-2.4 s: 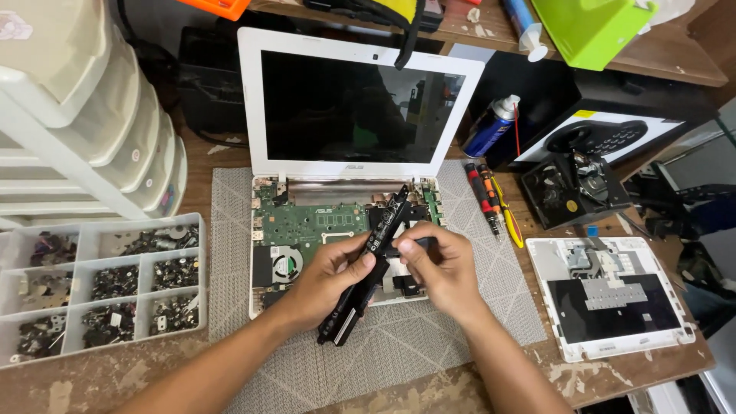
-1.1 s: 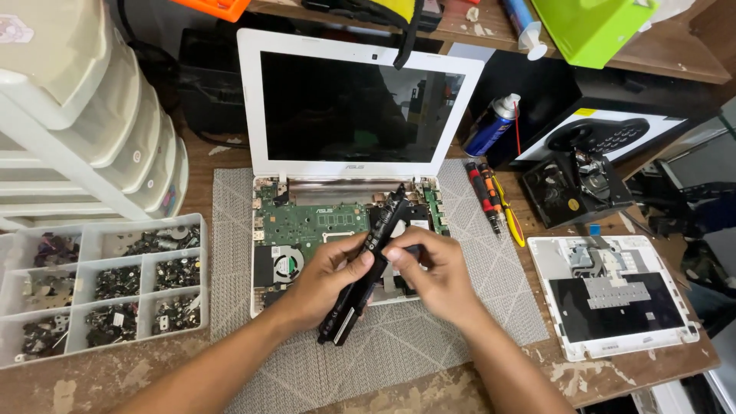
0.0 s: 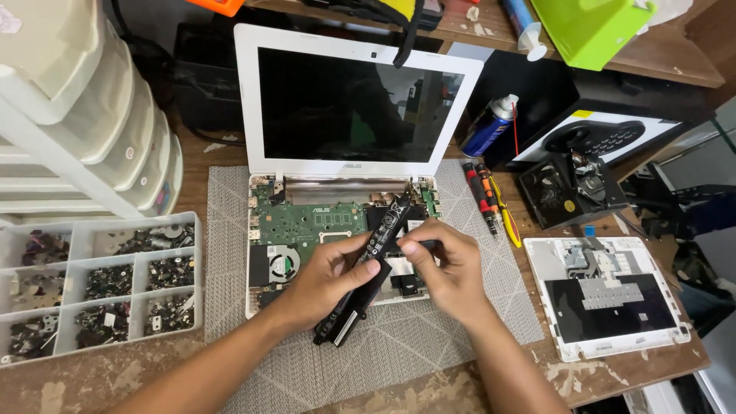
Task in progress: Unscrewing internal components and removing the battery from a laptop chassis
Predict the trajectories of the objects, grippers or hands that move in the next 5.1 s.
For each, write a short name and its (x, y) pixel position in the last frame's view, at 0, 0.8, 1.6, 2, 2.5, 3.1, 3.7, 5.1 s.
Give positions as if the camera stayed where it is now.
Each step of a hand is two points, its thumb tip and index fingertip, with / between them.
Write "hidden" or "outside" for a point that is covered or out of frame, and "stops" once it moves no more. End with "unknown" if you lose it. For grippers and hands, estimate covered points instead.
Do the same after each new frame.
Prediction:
long black laptop battery: (363, 269) (365, 268) (333, 252) (323, 246) (329, 241) (345, 235) (371, 273) (350, 297)
small black screwdriver: (416, 246) (413, 254) (378, 284) (395, 295) (412, 233) (439, 216) (445, 216) (445, 248)
left hand: (380, 272)/(386, 239) (382, 272)/(383, 233) (331, 223)/(347, 216) (340, 242)/(328, 222) (326, 236)/(334, 223) (363, 253)/(348, 227) (364, 271)/(387, 269) (388, 292)/(402, 256)
right hand: (406, 240)/(399, 243) (399, 249)/(393, 254) (373, 283)/(371, 282) (384, 297)/(381, 293) (400, 237)/(399, 231) (432, 204)/(431, 205) (439, 203)/(437, 200) (439, 246)/(426, 249)

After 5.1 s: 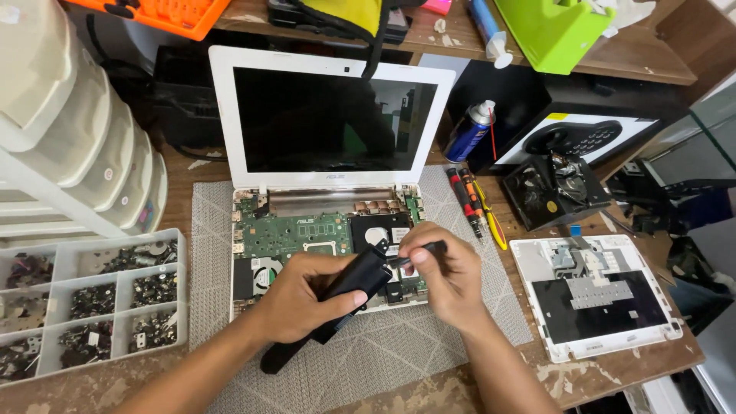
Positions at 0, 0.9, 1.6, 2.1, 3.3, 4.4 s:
small black screwdriver: (419, 254) (418, 240) (412, 254) (414, 251) (402, 263) (404, 254)
left hand: (365, 300)/(379, 263) (352, 295)/(372, 265) (352, 299)/(374, 277) (351, 297)/(373, 275) stops
right hand: (412, 252)/(401, 256) (414, 235)/(402, 241) (414, 247)/(402, 254) (412, 245)/(401, 253) (395, 258)/(387, 267) (395, 249)/(385, 260)

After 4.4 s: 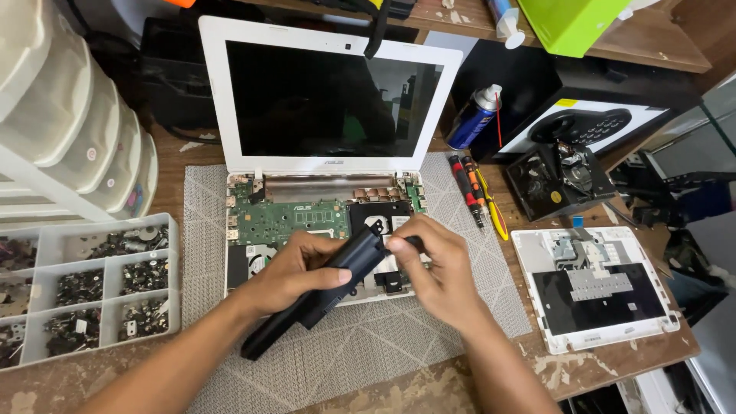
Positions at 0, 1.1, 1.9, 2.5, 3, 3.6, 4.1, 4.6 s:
small black screwdriver: (406, 243) (409, 243) (412, 244) (409, 245) (408, 250) (412, 249) (435, 234) (402, 255)
left hand: (354, 281)/(374, 259) (354, 280)/(373, 264) (353, 281)/(372, 262) (356, 278)/(375, 257) (353, 276)/(374, 256) (354, 282)/(374, 262) (336, 242)/(371, 259) (335, 238)/(371, 270)
right hand: (396, 237)/(386, 249) (399, 234)/(388, 239) (404, 232)/(390, 239) (391, 231)/(383, 232) (392, 239)/(383, 246) (401, 246)/(393, 255) (438, 226)/(420, 232) (391, 244)/(375, 239)

